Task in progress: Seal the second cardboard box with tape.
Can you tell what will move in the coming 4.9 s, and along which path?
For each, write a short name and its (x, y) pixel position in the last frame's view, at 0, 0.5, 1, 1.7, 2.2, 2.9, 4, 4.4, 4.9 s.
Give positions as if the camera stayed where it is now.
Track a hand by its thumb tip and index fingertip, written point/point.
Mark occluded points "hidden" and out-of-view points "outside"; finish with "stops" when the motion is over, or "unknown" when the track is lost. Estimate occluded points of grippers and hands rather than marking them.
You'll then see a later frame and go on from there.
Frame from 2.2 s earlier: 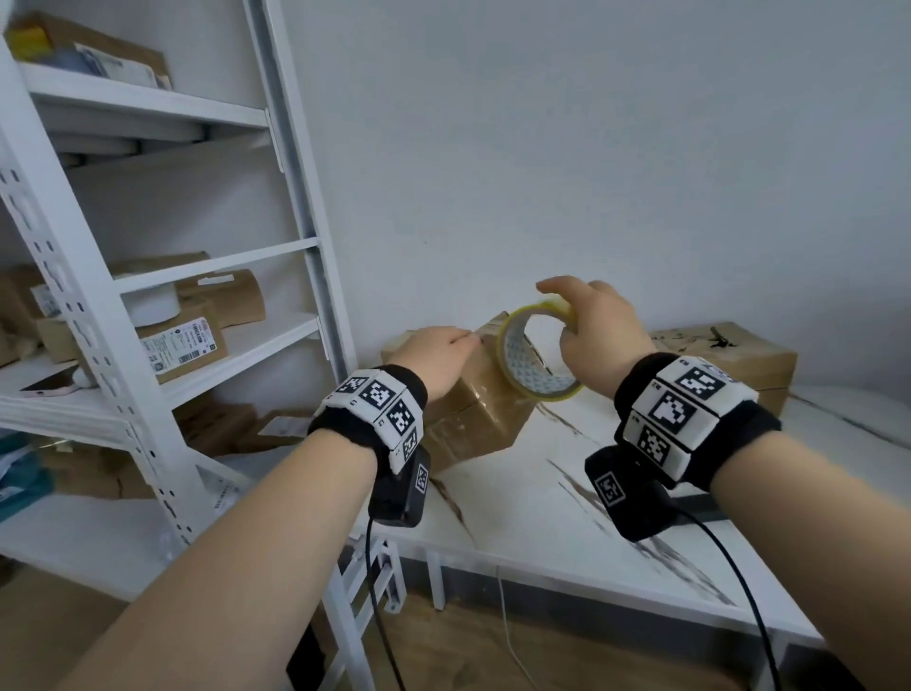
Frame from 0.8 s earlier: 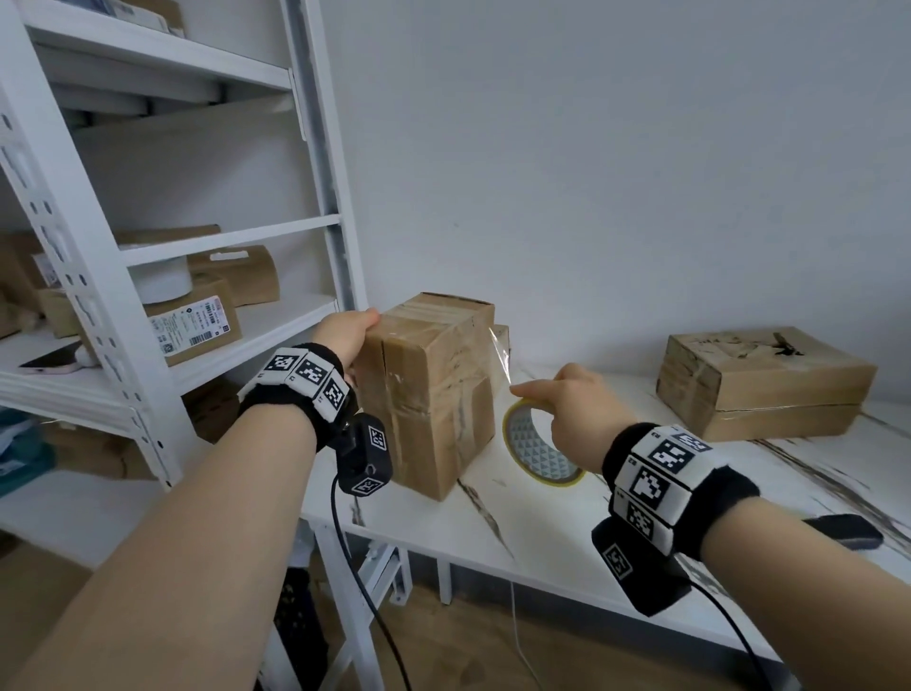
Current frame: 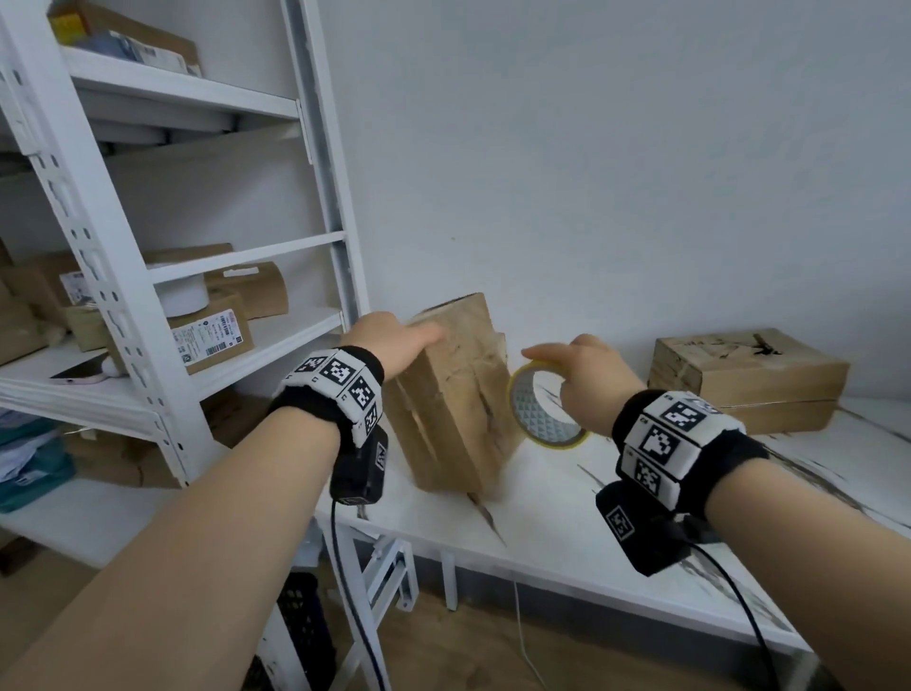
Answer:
medium taped cardboard box: (453, 396) (483, 438) (504, 465) (518, 467) (514, 467) (510, 469) (549, 416) (542, 401) (511, 407)
yellow tape roll: (551, 405) (549, 377) (542, 381) (685, 472) (662, 502) (659, 503) (654, 368) (626, 332) (565, 285)
left hand: (448, 332)/(411, 354) (429, 368)/(411, 392) (509, 421)/(453, 367) (501, 395)/(465, 380) (497, 412)/(463, 379) (615, 483)/(599, 409) (582, 357)/(575, 333) (555, 324)/(554, 309) (499, 310)/(503, 300)
right hand: (579, 378)/(524, 344) (552, 371)/(554, 315) (560, 355)/(536, 319) (687, 417)/(621, 401) (676, 461)/(604, 424) (659, 455)/(602, 432) (680, 326)/(644, 299) (650, 332)/(648, 273) (565, 273)/(584, 227)

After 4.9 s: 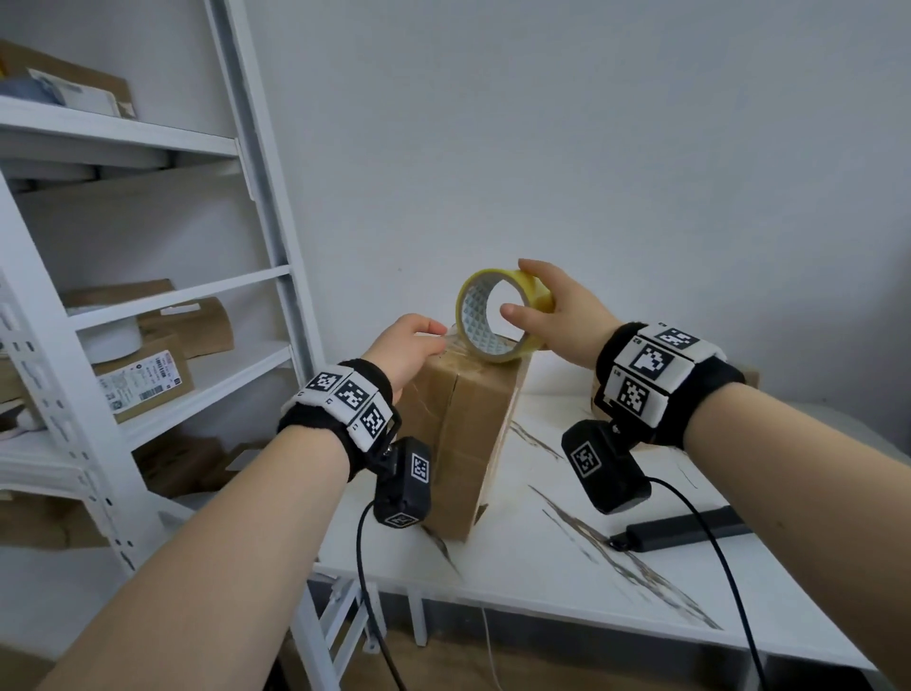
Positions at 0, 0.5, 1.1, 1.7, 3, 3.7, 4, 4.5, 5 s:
medium taped cardboard box: (458, 435) (438, 452) (444, 440) (446, 437) (444, 475) (456, 466) stops
yellow tape roll: (501, 315) (441, 323) (556, 412) (515, 479) (444, 400) (505, 408) (598, 433) (590, 472) (580, 477)
left hand: (442, 341)/(446, 330) (477, 406)/(418, 365) (469, 404)/(425, 343) (474, 399)/(435, 357) (441, 442)/(412, 391) (462, 477)/(402, 391) (468, 475)/(413, 402) (470, 475)/(413, 402) (536, 482)/(492, 408)
right hand: (499, 305)/(516, 260) (442, 313)/(448, 261) (520, 366)/(520, 351) (493, 441)/(488, 414) (455, 395)/(450, 338) (529, 377)/(484, 358) (609, 390)/(543, 393) (590, 430)/(536, 431) (581, 436)/(530, 432)

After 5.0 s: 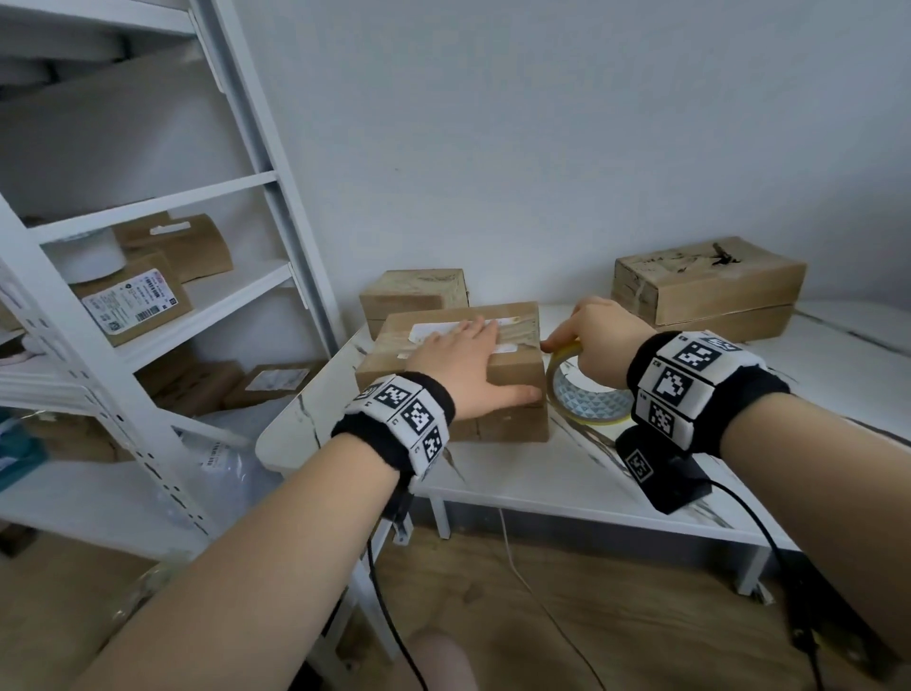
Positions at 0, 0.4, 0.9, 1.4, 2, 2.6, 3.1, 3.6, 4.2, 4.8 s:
medium taped cardboard box: (458, 370) (454, 370) (483, 350) (440, 338) (417, 333) (409, 337) (448, 336) (462, 335) (444, 335) (439, 357)
yellow tape roll: (589, 385) (592, 388) (580, 323) (493, 242) (544, 345) (472, 355) (490, 304) (538, 292) (530, 339) (599, 381)
left hand: (540, 389)/(495, 316) (574, 399)/(523, 318) (535, 315)/(495, 281) (433, 257)/(432, 270) (382, 250)/(384, 275) (413, 281)/(383, 267) (433, 271)/(392, 270) (435, 268)/(418, 292) (415, 273)/(399, 305) (376, 294)/(344, 335)
right hand: (591, 342)/(536, 340) (593, 347)/(538, 339) (608, 273)/(530, 264) (504, 221)/(493, 158) (539, 300)/(495, 288) (473, 317)/(428, 297) (510, 274)/(481, 226) (515, 261)/(509, 217) (530, 327)/(534, 240) (568, 351)/(534, 320)

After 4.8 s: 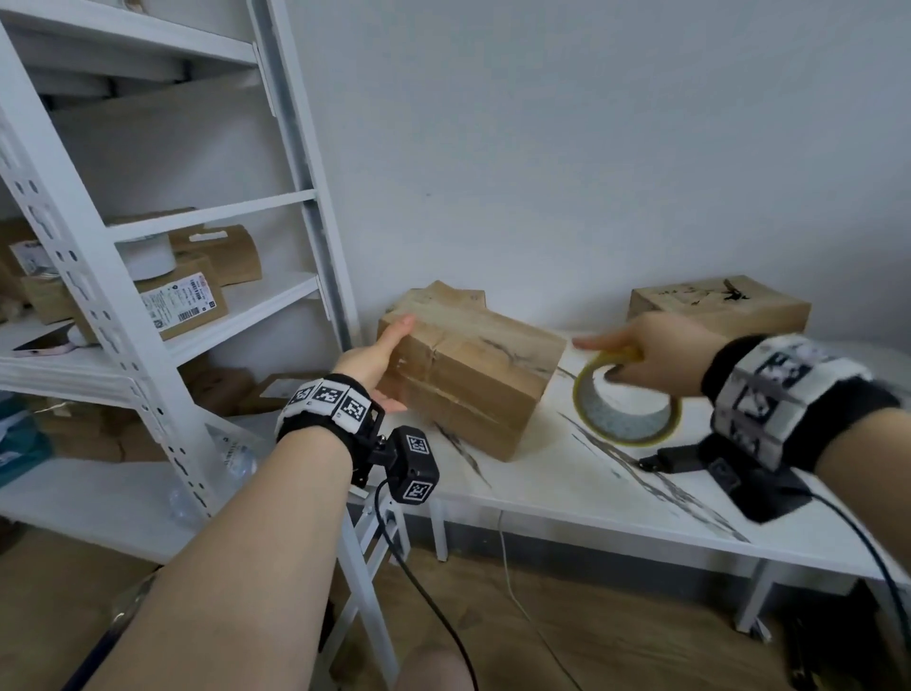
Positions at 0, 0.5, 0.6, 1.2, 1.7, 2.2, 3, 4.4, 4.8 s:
medium taped cardboard box: (470, 370) (454, 389) (454, 387) (454, 383) (459, 385) (452, 387) (451, 387) (498, 380) (566, 381)
yellow tape roll: (626, 398) (570, 431) (565, 430) (569, 432) (565, 431) (564, 431) (563, 432) (588, 437) (588, 437)
black utility knife: (683, 459) (683, 459) (683, 459) (683, 459) (683, 459) (683, 459) (683, 459) (683, 459) (724, 453)
left hand: (420, 307)/(378, 345) (400, 348)/(370, 378) (391, 344)/(357, 359) (541, 393)/(514, 344) (491, 394)/(483, 370) (519, 390)/(508, 377) (523, 402)/(513, 365) (551, 379)/(522, 375) (606, 386)/(584, 373)
right hand: (598, 368)/(565, 339) (556, 401)/(517, 366) (549, 401)/(511, 363) (545, 405)/(511, 363) (546, 407)/(511, 361) (546, 407)/(512, 358) (544, 405)/(512, 357) (662, 427)/(681, 423) (759, 478)/(744, 449)

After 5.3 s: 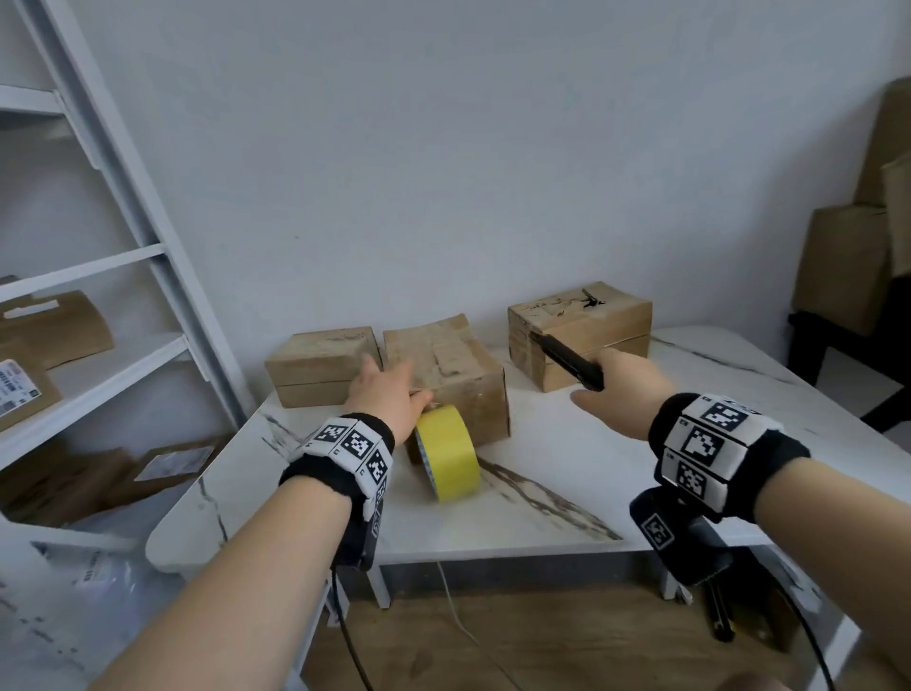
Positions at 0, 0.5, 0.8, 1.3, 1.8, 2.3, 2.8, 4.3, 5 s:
yellow tape roll: (447, 452) (439, 450) (439, 450) (448, 448) (448, 454) (446, 459) (446, 455) (482, 455) (527, 458)
black utility knife: (572, 362) (424, 362) (422, 362) (422, 364) (419, 371) (415, 368) (439, 348) (558, 410) (636, 448)
left hand: (429, 391)/(416, 367) (436, 397)/(412, 388) (437, 390)/(413, 371) (424, 386)/(398, 421) (447, 405)/(439, 429) (446, 407)/(439, 420) (445, 402)/(435, 419) (508, 417)/(480, 400) (554, 431)/(552, 383)
right hand: (576, 386)/(587, 382) (425, 395)/(446, 379) (429, 386)/(449, 374) (425, 388)/(450, 382) (426, 400)/(451, 384) (410, 402)/(451, 379) (447, 369)/(441, 352) (586, 410)/(571, 409) (596, 433)/(612, 412)

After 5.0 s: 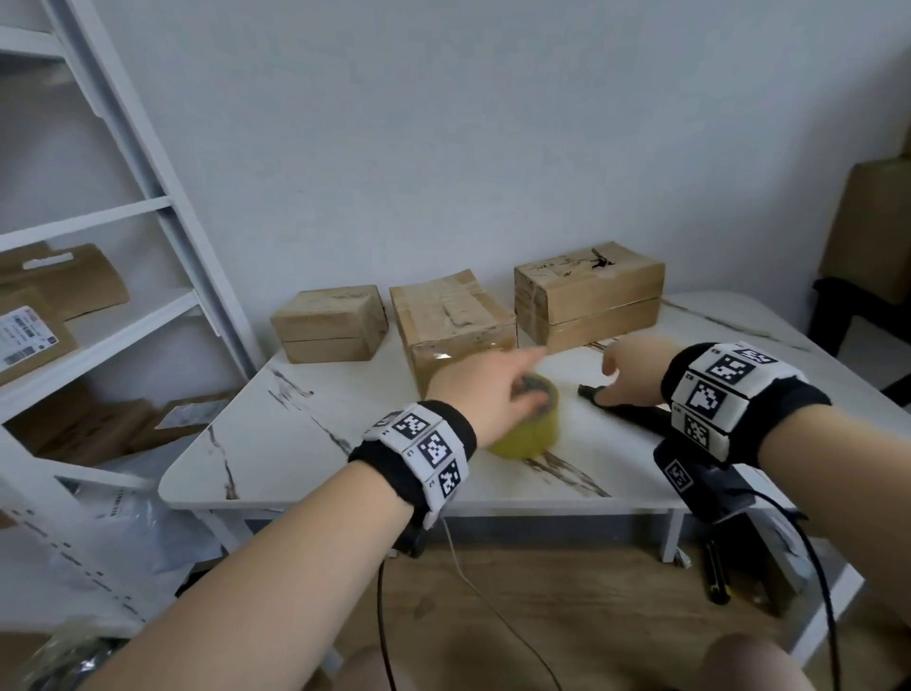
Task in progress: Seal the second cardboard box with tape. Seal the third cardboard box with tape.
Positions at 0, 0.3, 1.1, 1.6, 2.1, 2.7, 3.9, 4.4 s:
medium taped cardboard box: (453, 331) (450, 334) (444, 321) (436, 316) (435, 312) (436, 308) (454, 293) (454, 293)
large cardboard box with black marks: (589, 295) (589, 295) (589, 295) (589, 295) (589, 295) (589, 295) (607, 309) (621, 334)
left hand: (548, 390)/(550, 343) (449, 356)/(431, 333) (405, 337)/(444, 318) (411, 313)/(415, 312) (417, 305)/(414, 311) (403, 307)/(405, 309) (564, 302)/(545, 299) (628, 359)/(583, 289)
right hand: (594, 395)/(612, 375) (479, 344)/(489, 313) (427, 347)/(464, 338) (471, 311)/(468, 315) (464, 309)/(465, 305) (489, 293)/(496, 302) (632, 322)/(642, 304) (619, 354)/(651, 278)

